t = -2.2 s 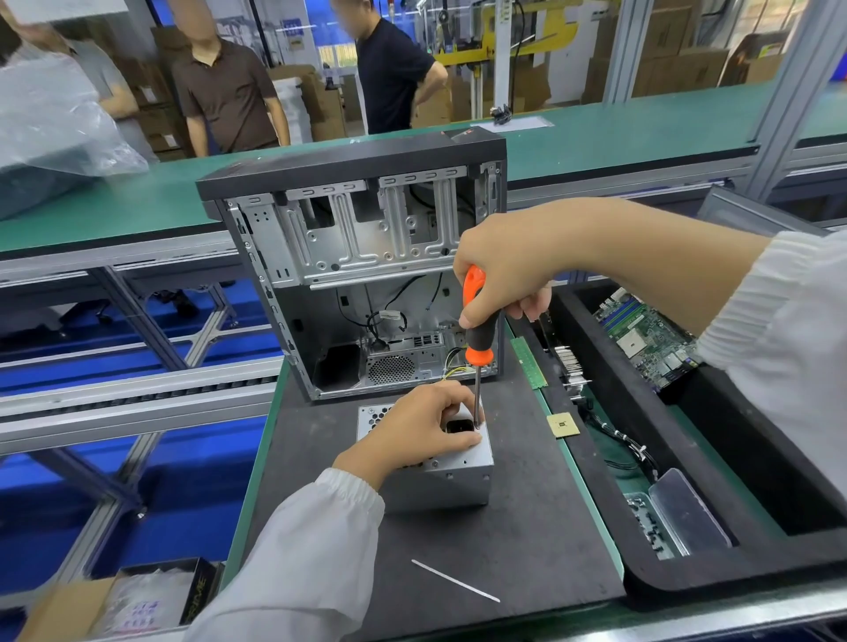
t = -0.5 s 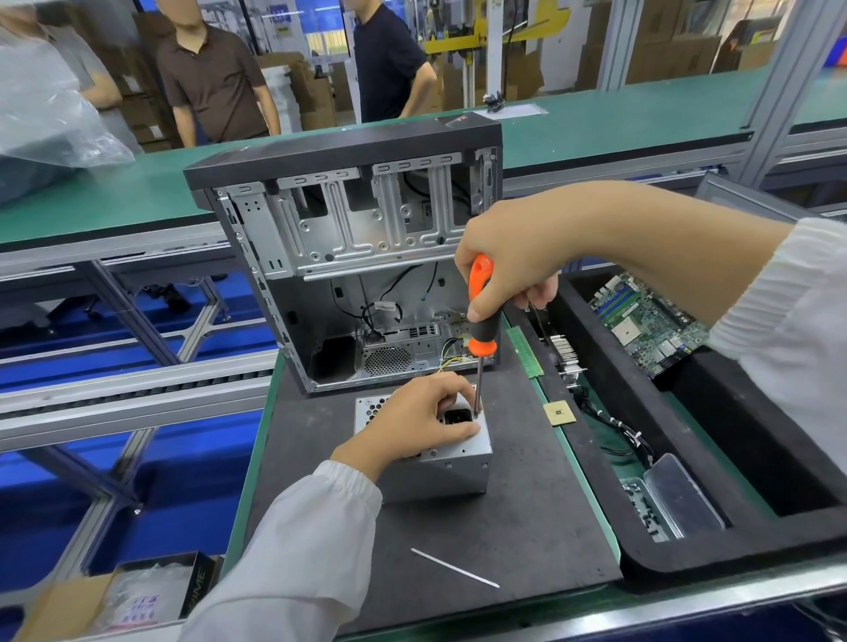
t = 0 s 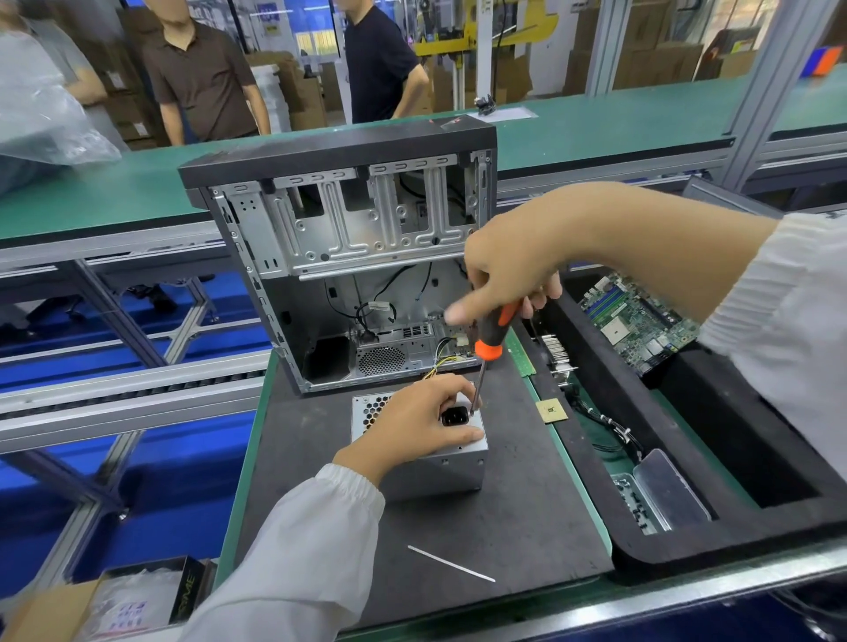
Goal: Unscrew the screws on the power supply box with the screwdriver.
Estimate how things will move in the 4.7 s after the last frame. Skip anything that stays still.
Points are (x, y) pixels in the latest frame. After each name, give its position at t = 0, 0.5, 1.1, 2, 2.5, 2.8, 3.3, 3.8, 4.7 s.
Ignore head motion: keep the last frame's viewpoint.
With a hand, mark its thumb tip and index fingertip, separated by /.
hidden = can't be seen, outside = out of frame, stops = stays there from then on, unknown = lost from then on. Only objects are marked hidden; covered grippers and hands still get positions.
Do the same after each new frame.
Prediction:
orange and black screwdriver: (492, 338) (510, 358) (567, 445) (538, 604) (557, 603) (550, 569) (542, 554) stops
power supply box with circuit board: (420, 445) (421, 441) (394, 441) (404, 466) (410, 478) stops
grey metal power supply cover: hidden hidden hidden (403, 450) (408, 464) stops
left hand: (484, 429)/(477, 405) (461, 467)/(430, 399) (432, 473)/(402, 416) (451, 532)/(429, 464) (471, 502)/(461, 462) (482, 523)/(486, 523) (487, 512)/(490, 511) (488, 512)/(484, 521) (491, 509)/(477, 525)
right hand: (449, 315)/(504, 304) (529, 354)/(543, 345) (532, 458)/(556, 442) (511, 601)/(535, 604) (534, 603)/(557, 608) (521, 559)/(543, 572) (514, 545)/(531, 555) (515, 546)/(533, 555) (520, 548)/(538, 558)

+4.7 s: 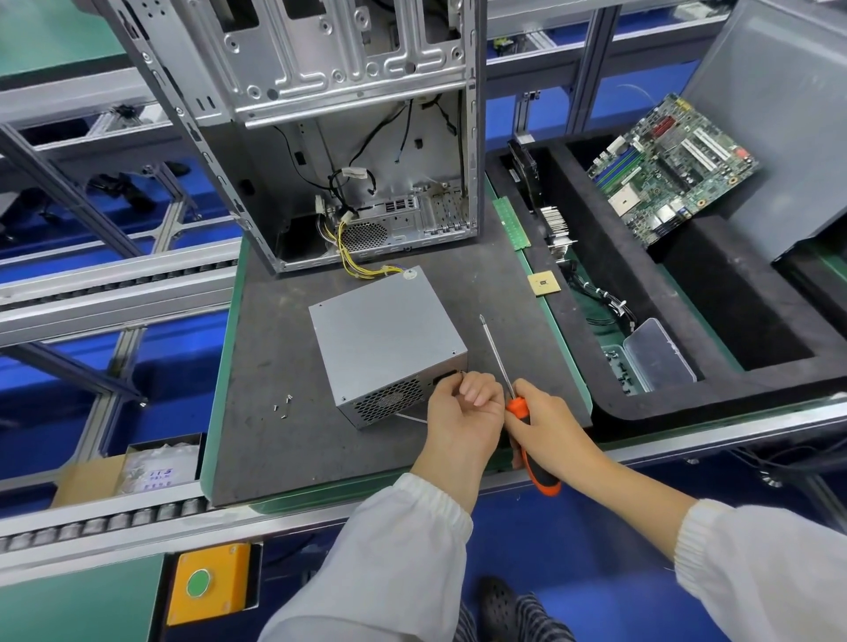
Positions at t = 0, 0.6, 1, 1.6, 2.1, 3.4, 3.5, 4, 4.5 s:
orange and black screwdriver: (520, 413) (521, 414) (525, 423) (540, 449) (538, 455) (514, 478) stops
left hand: (472, 374)/(456, 386) (472, 377)/(463, 386) (464, 385)/(468, 384) (468, 381)/(465, 381) (469, 381)/(462, 392) (469, 377)/(457, 400) (470, 377)/(459, 400) (473, 378)/(462, 399) (471, 379)/(473, 382)
right hand: (500, 410)/(517, 416) (498, 413)/(517, 418) (498, 419)/(517, 427) (518, 445)/(537, 452) (515, 452)/(535, 460) (502, 452)/(483, 490) (504, 453)/(493, 485) (503, 456)/(484, 486) (502, 460)/(486, 488)

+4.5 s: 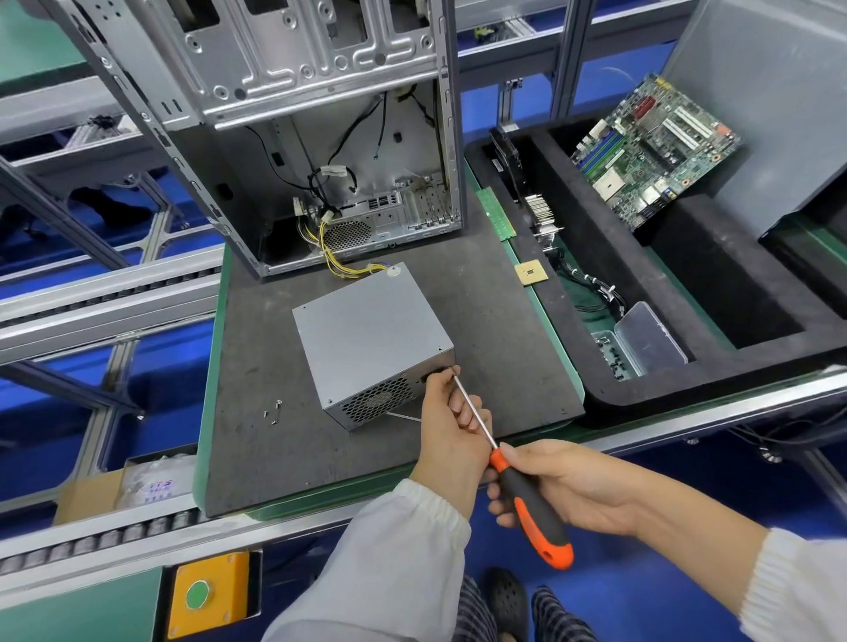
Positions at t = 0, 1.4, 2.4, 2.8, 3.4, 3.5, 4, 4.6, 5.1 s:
orange and black screwdriver: (510, 473) (512, 470) (526, 467) (520, 437) (362, 388) (358, 387) (370, 391) (448, 291) (437, 300)
power supply box with circuit board: (375, 351) (375, 351) (375, 351) (375, 351) (375, 351) (375, 351) (375, 351) (364, 348) (359, 335)
left hand: (460, 373)/(462, 377) (460, 371)/(466, 376) (450, 371)/(461, 365) (451, 364)/(440, 381) (250, 418)/(263, 415) (249, 416)/(264, 410) (246, 412)/(270, 394) (322, 341)/(323, 320) (326, 331)/(308, 306)
right hand: (494, 454)/(479, 482) (500, 461)/(483, 487) (511, 448)/(506, 482) (510, 421)/(502, 460) (342, 376)/(346, 409) (337, 373)/(341, 407) (353, 377)/(354, 412) (418, 304)/(434, 312) (413, 316)/(420, 318)

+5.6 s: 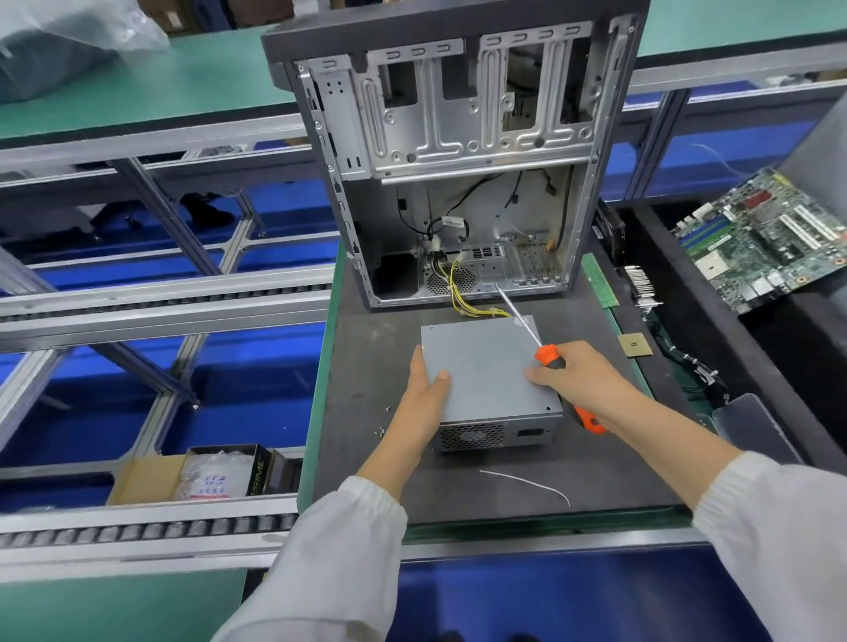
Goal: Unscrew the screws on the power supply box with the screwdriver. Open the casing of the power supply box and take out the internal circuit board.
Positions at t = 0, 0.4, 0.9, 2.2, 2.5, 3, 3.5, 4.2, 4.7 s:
orange and black screwdriver: (551, 359) (548, 348) (566, 329) (716, 235) (701, 269) (638, 290) (602, 283) (532, 385) (559, 427)
power supply box with circuit board: (491, 389) (488, 405) (488, 405) (488, 405) (488, 388) (479, 381) (473, 380) (463, 394) (482, 399)
grey metal power supply cover: (488, 368) (486, 357) (497, 334) (606, 244) (620, 309) (574, 328) stops
left hand: (444, 373)/(428, 342) (443, 365)/(421, 330) (476, 348)/(443, 294) (495, 238)/(503, 264) (471, 333)/(467, 337) (453, 326)/(446, 338) (445, 326)/(451, 308) (476, 428)/(480, 394) (491, 424)/(486, 383)
right hand: (524, 367)/(534, 374) (527, 355)/(532, 353) (539, 336)/(555, 336) (705, 247)/(710, 264) (696, 281)/(723, 295) (640, 304)/(657, 306) (580, 294)/(593, 302) (498, 386)/(511, 406) (533, 422)/(534, 438)

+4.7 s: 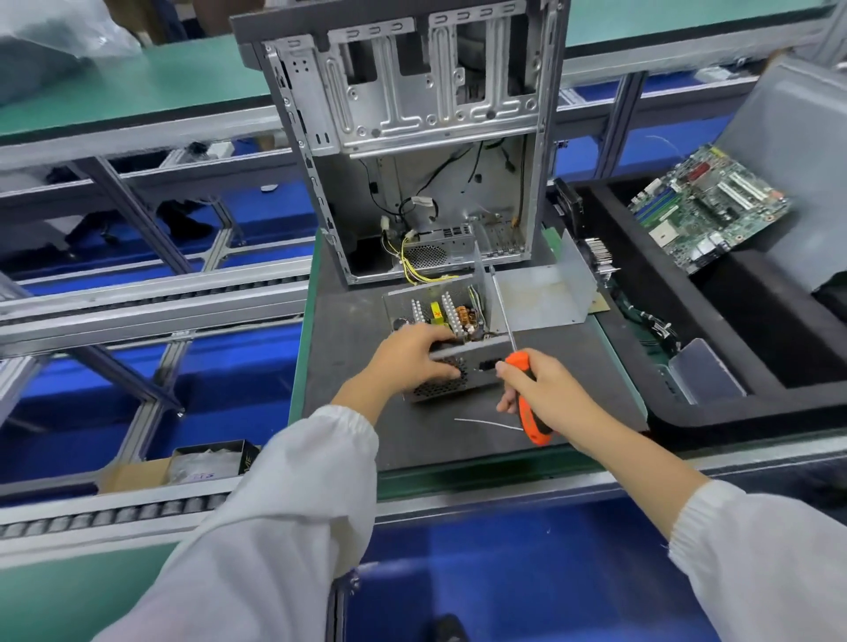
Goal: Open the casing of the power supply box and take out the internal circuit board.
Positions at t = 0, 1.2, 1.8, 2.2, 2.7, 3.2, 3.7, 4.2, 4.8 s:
orange and black screwdriver: (520, 364) (453, 252) (433, 233) (408, 208) (402, 210) (403, 207) (400, 207) (391, 201) (388, 203)
power supply box with circuit board: (447, 339) (412, 293) (425, 294) stops
left hand: (461, 372)/(456, 338) (377, 284)/(407, 295) (371, 280)/(401, 292) (367, 282)/(397, 281) (368, 279)/(395, 284) stops
right hand: (497, 363)/(499, 377) (428, 247)/(434, 270) (430, 233)/(425, 222) (404, 208)/(411, 203) (392, 214)/(402, 205) (394, 209)/(402, 203) (391, 207)/(400, 202) (382, 197)/(392, 191) (376, 197)/(386, 191)

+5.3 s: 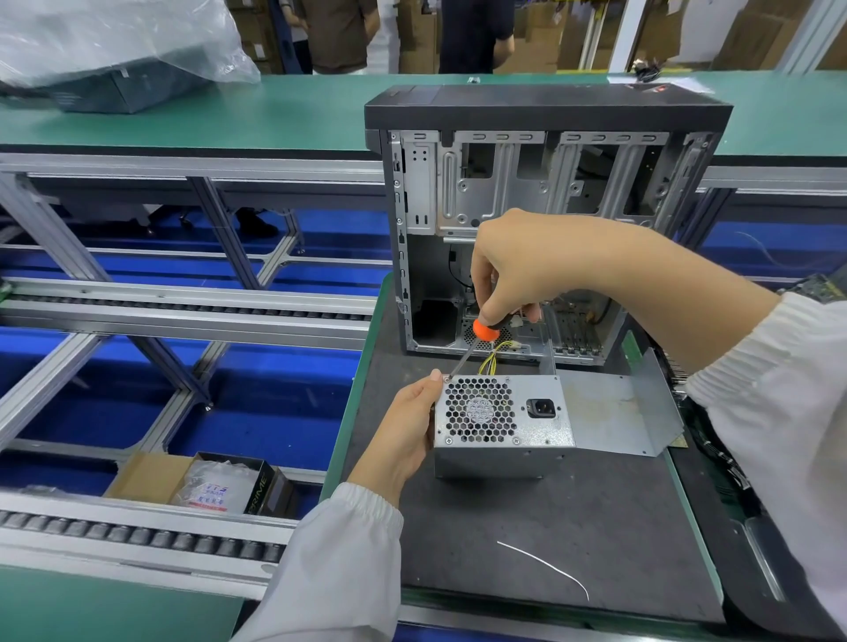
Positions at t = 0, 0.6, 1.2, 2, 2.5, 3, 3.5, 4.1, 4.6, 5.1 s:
orange and black screwdriver: (487, 327) (471, 320) (447, 320) (455, 300) (462, 307) (465, 300) (456, 297) stops
left hand: (438, 373)/(467, 385) (441, 374)/(466, 387) (439, 373)/(467, 386) (445, 381)/(466, 391) (444, 378)/(466, 391) (439, 374)/(461, 365) (443, 369)/(471, 381) (446, 393)/(461, 381) (449, 371)/(463, 361) (445, 365)/(466, 367)
right hand: (479, 315)/(492, 313) (463, 303)/(474, 293) (419, 281)/(428, 276) (407, 224)/(449, 249) (420, 248)/(482, 255) (415, 273)/(457, 264) (427, 269)/(472, 254) (460, 251)/(447, 249) (426, 246)/(432, 241) (392, 247)/(476, 241)

